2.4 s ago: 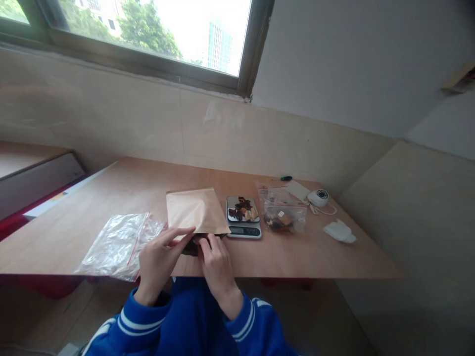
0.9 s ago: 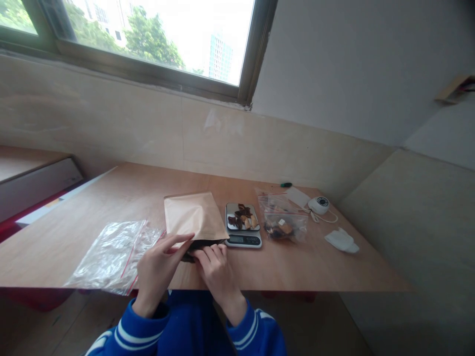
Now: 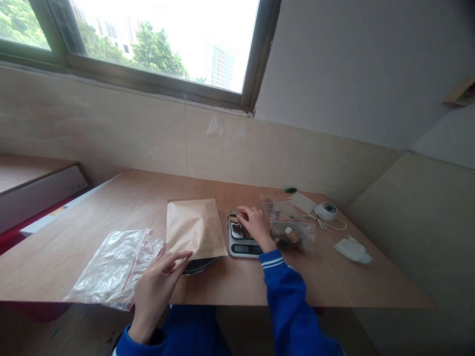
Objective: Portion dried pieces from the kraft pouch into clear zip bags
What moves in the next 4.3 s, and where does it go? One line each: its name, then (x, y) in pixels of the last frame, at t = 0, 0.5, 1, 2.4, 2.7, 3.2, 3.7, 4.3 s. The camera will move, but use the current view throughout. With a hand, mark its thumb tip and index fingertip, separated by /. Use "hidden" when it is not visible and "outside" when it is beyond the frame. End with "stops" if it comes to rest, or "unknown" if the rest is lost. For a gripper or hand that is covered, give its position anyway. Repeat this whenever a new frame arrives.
clear zip bag: hidden hidden hidden (195, 225) (195, 225) (200, 227) (201, 228) (224, 229)
left hand: (188, 259)/(188, 254) (188, 256)/(188, 252) (153, 260)/(157, 246) (200, 248)/(201, 243) (194, 248)/(197, 244) (196, 247)/(198, 242) (197, 246)/(199, 241) (219, 263)/(225, 253)
right hand: (239, 216)/(237, 211) (243, 212)/(242, 210) (287, 251)/(280, 249) (279, 253)/(273, 252) (248, 245)/(245, 235) (237, 228)/(235, 225) (290, 263)/(286, 261) (228, 248)/(223, 243)

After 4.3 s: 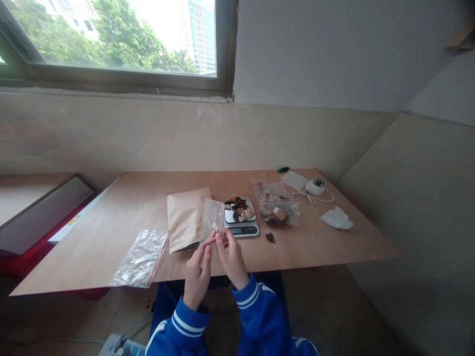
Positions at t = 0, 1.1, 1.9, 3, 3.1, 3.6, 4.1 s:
clear zip bag: (212, 220) (200, 224) (210, 232) (216, 233) stops
bunch of tan and dark dried pieces: (241, 214) (241, 214) (242, 213) (222, 218) (221, 225) (216, 245) (213, 247)
left hand: (210, 248)/(216, 239) (188, 224)/(187, 223) (203, 225)/(202, 225) (211, 224)/(209, 222) (210, 224)/(209, 224) (206, 227)/(206, 226) (205, 226)/(203, 227)
right hand: (216, 235)/(213, 231) (254, 211)/(249, 205) (243, 215)/(241, 209) (224, 221)/(220, 211) (229, 216)/(224, 205) (233, 209)/(234, 199) (237, 205)/(236, 200)

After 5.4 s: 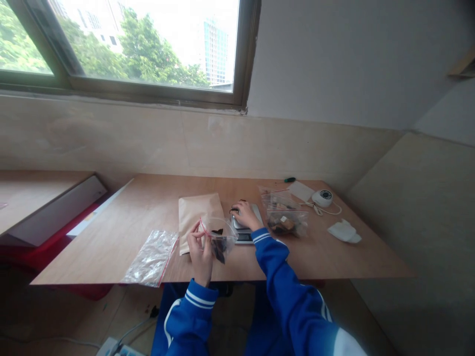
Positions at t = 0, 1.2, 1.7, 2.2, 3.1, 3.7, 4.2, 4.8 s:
clear zip bag: (219, 239) (222, 241) (223, 241) (224, 241) (229, 248) (228, 246) (237, 244) (234, 249)
bunch of tan and dark dried pieces: (219, 251) (221, 254) (224, 253) (228, 252) (231, 252) (227, 252) (238, 249) (235, 254)
right hand: (233, 212)/(232, 208) (242, 200)/(241, 200) (230, 203)/(225, 204) (237, 232)/(237, 222) (256, 231)/(255, 227) (254, 231)/(247, 233) (263, 229)/(259, 231) (261, 230)/(256, 232)

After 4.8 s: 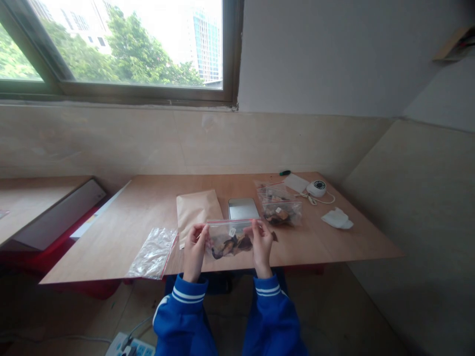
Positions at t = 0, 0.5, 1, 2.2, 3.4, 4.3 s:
left hand: (209, 226)/(209, 229) (202, 227)/(203, 228) (201, 227)/(202, 227) (200, 230)/(200, 230) (206, 229)/(206, 230) (210, 233)/(210, 234)
right hand: (254, 221)/(250, 223) (250, 224)/(248, 225) (247, 227)/(246, 229) (254, 224)/(252, 226) (247, 228)/(244, 228) (241, 226)/(238, 230)

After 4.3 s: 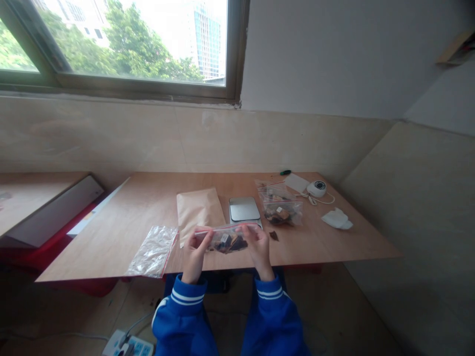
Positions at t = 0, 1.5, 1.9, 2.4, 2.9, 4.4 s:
left hand: (212, 232)/(213, 233) (217, 234)/(217, 235) (217, 234)/(217, 232) (221, 237)/(219, 233) (220, 235)/(219, 236) (224, 234)/(224, 234)
right hand: (243, 225)/(240, 229) (236, 231)/(233, 231) (237, 229)/(235, 232) (235, 233)/(232, 232) (232, 231)/(231, 233) (226, 232)/(225, 234)

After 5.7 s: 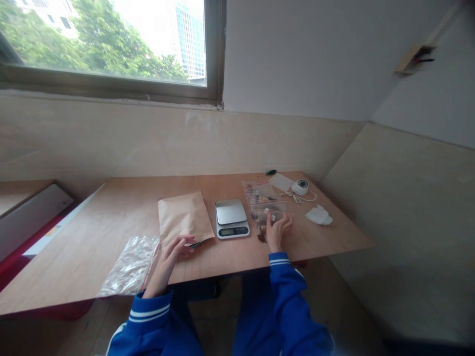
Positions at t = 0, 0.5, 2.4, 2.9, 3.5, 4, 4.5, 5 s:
small bunch of brown dried pieces: hidden hidden hidden hidden (192, 249) (193, 250) (232, 218) (228, 215)
left hand: (186, 239)/(194, 240) (184, 246)/(182, 236) (188, 248)/(190, 235) (185, 242)/(186, 231) (180, 237)/(182, 229) (183, 236)/(184, 228) (177, 240)/(178, 230) (177, 243)/(179, 233)
right hand: (271, 214)/(282, 213) (265, 220)/(269, 216) unknown

